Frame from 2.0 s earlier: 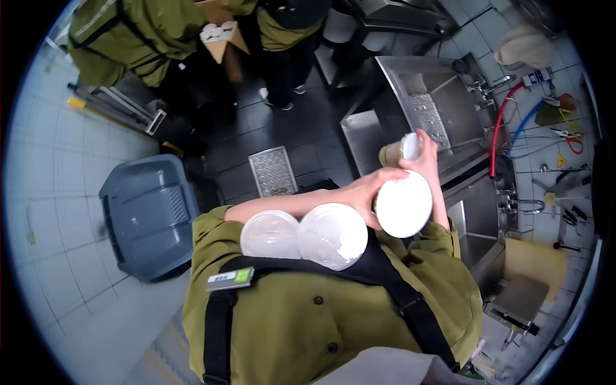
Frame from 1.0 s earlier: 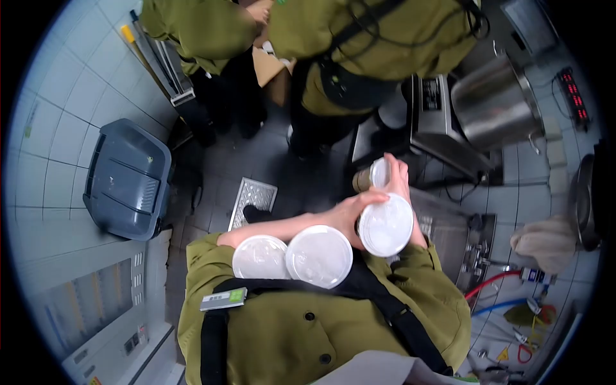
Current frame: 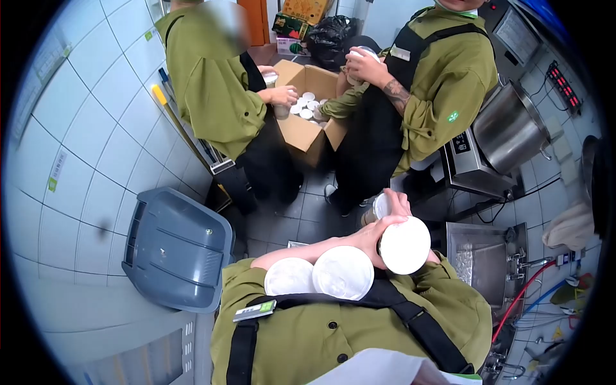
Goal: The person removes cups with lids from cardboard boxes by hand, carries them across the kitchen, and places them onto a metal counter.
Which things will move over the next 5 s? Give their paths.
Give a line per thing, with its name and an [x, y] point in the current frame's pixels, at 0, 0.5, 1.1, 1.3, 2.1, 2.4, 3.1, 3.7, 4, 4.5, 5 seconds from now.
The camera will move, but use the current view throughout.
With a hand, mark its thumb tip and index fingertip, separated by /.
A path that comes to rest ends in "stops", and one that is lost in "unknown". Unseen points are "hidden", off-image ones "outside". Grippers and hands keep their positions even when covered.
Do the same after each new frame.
drink cup with white lid: [377, 209] [354, 196] [340, 155] [336, 149] [338, 154] [339, 160] [349, 172] [344, 177] [342, 179] [354, 174] [347, 174]
drink cup with white lid: [404, 245] [372, 230] [369, 158] [366, 140] [373, 141] [371, 149] [382, 166] [379, 168] [382, 173] [389, 177] [386, 181]
drink cup with white lid: [343, 273] [313, 262] [326, 204] [333, 184] [330, 176] [322, 179] [329, 192] [328, 200] [331, 205] [346, 206] [333, 206]
drink cup with white lid: [290, 278] [262, 268] [283, 221] [294, 203] [286, 188] [278, 185] [280, 195] [276, 204] [276, 211] [288, 220] [278, 211]
left hand: [390, 269]/[404, 219] [362, 253]/[369, 201] [370, 185]/[358, 134] [371, 165]/[355, 118] [369, 167]/[365, 120] [364, 176]/[367, 126] [372, 190]/[385, 137] [368, 195]/[382, 143] [372, 194]/[388, 148] [378, 201]/[395, 153] [372, 203]/[393, 154]
right hand: [375, 223]/[387, 190] [351, 211]/[362, 177] [343, 167]/[341, 137] [340, 157]/[335, 132] [343, 158]/[338, 139] [342, 166]/[341, 143] [351, 177]/[355, 157] [345, 189]/[348, 165] [345, 189]/[346, 161] [358, 183]/[357, 154] [350, 186]/[350, 156]

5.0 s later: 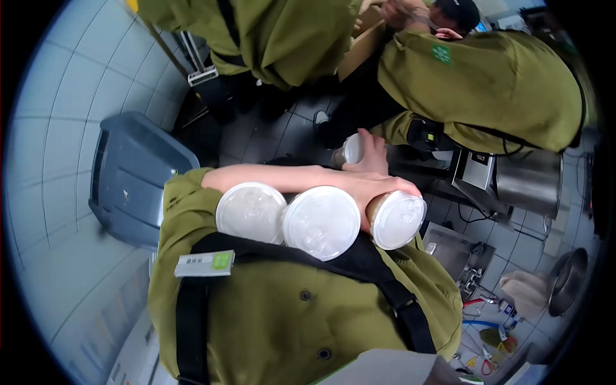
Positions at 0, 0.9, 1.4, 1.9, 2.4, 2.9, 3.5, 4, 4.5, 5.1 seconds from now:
drink cup with white lid: [349, 151] [345, 136] [344, 126] [337, 118] [336, 128] [329, 128] [333, 135] [338, 144] stops
drink cup with white lid: [397, 219] [392, 198] [391, 182] [394, 171] [398, 177] [391, 177] [390, 184] [395, 193] [397, 202] [397, 200]
drink cup with white lid: [321, 223] [317, 215] [324, 211] [328, 213] [331, 217] [324, 215] [320, 209] [320, 211] [326, 216] [327, 217]
drink cup with white lid: [251, 214] [259, 216] [272, 220] [273, 233] [270, 239] [260, 236] [252, 219] [256, 212] [266, 215] [267, 218]
left hand: [369, 231]/[421, 194] [365, 217]/[403, 171] [370, 202]/[401, 154] [376, 197]/[400, 141] [381, 201]/[407, 145] [370, 200]/[400, 145] [369, 202]/[403, 152] [369, 213]/[412, 166] [371, 220]/[415, 175] [371, 219]/[413, 173]
right hand: [349, 167]/[361, 130] [347, 145]/[352, 120] [341, 146]/[348, 110] [335, 137]/[338, 101] [338, 144]/[342, 107] [331, 143]/[335, 105] [334, 151]/[342, 114] [340, 156]/[347, 128] stops

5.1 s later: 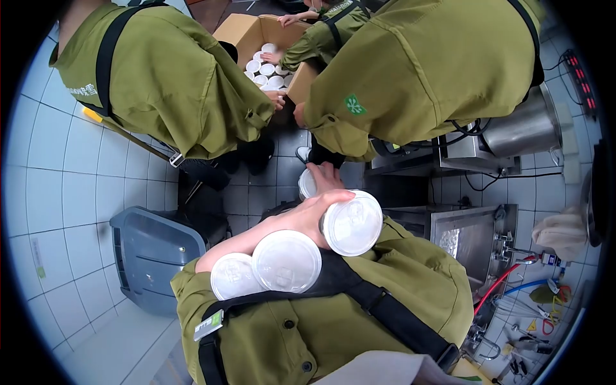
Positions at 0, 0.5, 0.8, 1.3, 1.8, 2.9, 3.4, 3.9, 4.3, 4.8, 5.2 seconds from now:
drink cup with white lid: [308, 184] [306, 184] [305, 184] [300, 185] [295, 183] [306, 182] [307, 180] [312, 181] [314, 180] [311, 179] [307, 183]
drink cup with white lid: [351, 223] [351, 222] [349, 222] [344, 219] [338, 221] [344, 220] [345, 217] [353, 219] [358, 218] [353, 219] [349, 225]
drink cup with white lid: [287, 262] [285, 261] [284, 260] [280, 259] [270, 260] [278, 260] [279, 257] [286, 258] [292, 257] [285, 259] [280, 264]
drink cup with white lid: [235, 276] [234, 276] [232, 276] [228, 276] [220, 278] [232, 279] [232, 275] [238, 276] [243, 276] [235, 278] [230, 279]
left hand: [338, 248]/[352, 195] [339, 244]/[350, 192] [338, 246]/[349, 192] [333, 245]/[342, 186] [327, 244]/[333, 198] [329, 210]/[335, 178] [326, 207]/[340, 187] [336, 207]/[345, 186] [346, 239]/[357, 194] [341, 243]/[351, 198] [335, 247]/[347, 200]
right hand: [311, 192]/[307, 165] [310, 191]/[305, 166] [309, 192]/[304, 166] [304, 194]/[304, 166] [294, 193]/[300, 164] [303, 192]/[307, 167] [304, 192]/[309, 167] [307, 191]/[313, 167] [311, 191]/[318, 167] [305, 192]/[311, 165] [304, 193]/[306, 166]

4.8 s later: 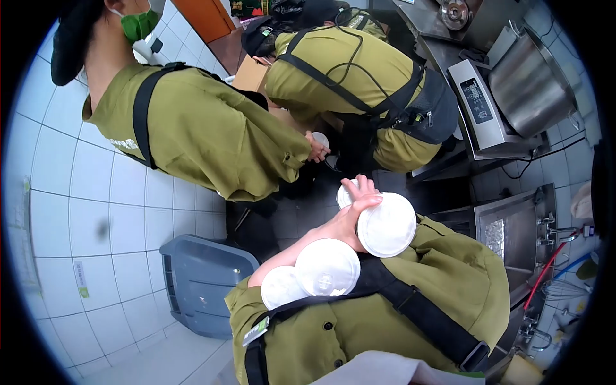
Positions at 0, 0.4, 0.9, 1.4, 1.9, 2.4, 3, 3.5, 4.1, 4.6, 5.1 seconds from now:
drink cup with white lid: [347, 194] [345, 199] [349, 203] [367, 211] [394, 229] [409, 265] [466, 285] [497, 235] [492, 220] stops
drink cup with white lid: [386, 224] [382, 230] [387, 244] [399, 271] [402, 296] [395, 326] [422, 369] [439, 365] [456, 320] [451, 295] [445, 271]
drink cup with white lid: [327, 268] [323, 272] [322, 282] [336, 293] [338, 303] [334, 325] [374, 373] [393, 368] [404, 324] [393, 311] [389, 297]
drink cup with white lid: [282, 288] [278, 290] [278, 294] [303, 296] [306, 298] [303, 319] [342, 371] [355, 364] [362, 318] [353, 310] [340, 307]
left hand: [379, 249]/[379, 205] [373, 253]/[375, 208] [366, 249]/[381, 218] [383, 292]/[404, 251] [380, 310]/[414, 276] [372, 335]/[411, 311] [404, 374]/[434, 363] [420, 367]/[454, 358] [434, 327]/[473, 306] [433, 308]/[463, 280] [428, 285]/[452, 253]
right hand: [343, 207]/[345, 181] [344, 208]/[342, 183] [344, 214]/[346, 189] [363, 228]/[369, 197] [384, 239]/[398, 215] [394, 274]/[420, 254] [463, 291]/[485, 270] [496, 234]/[516, 219] [489, 220]/[509, 206] stops

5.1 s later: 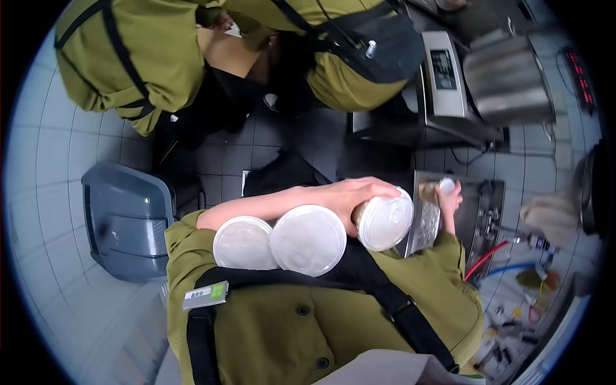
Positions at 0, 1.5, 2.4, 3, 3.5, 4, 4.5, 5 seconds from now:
drink cup with white lid: [384, 218] [376, 232] stops
drink cup with white lid: [244, 244] [245, 258] stops
left hand: [359, 235]/[397, 196] [355, 249]/[391, 206] stops

